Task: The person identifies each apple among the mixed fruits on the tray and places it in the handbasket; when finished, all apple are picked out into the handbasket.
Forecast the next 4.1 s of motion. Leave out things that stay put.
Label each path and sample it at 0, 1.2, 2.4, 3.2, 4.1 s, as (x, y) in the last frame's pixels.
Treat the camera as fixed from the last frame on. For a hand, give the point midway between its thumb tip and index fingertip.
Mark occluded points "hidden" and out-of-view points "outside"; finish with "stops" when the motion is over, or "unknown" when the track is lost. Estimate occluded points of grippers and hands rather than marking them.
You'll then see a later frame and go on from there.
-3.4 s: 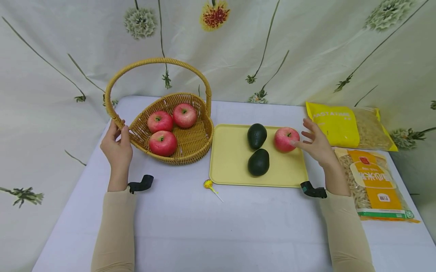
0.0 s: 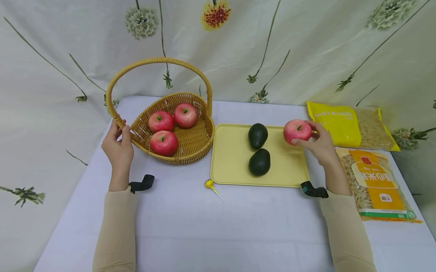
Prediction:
red apple: (297, 132) (273, 125) (190, 123) (186, 129) (187, 135)
right hand: (291, 129) (265, 122) (182, 123) (177, 126) (179, 135)

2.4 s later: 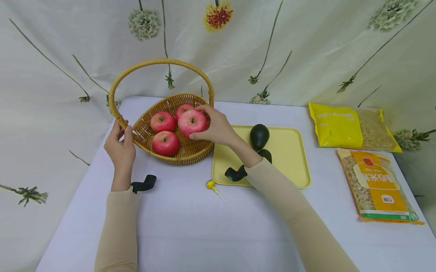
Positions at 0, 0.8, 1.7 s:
red apple: (192, 124) (188, 129) (188, 135)
right hand: (184, 123) (179, 127) (181, 135)

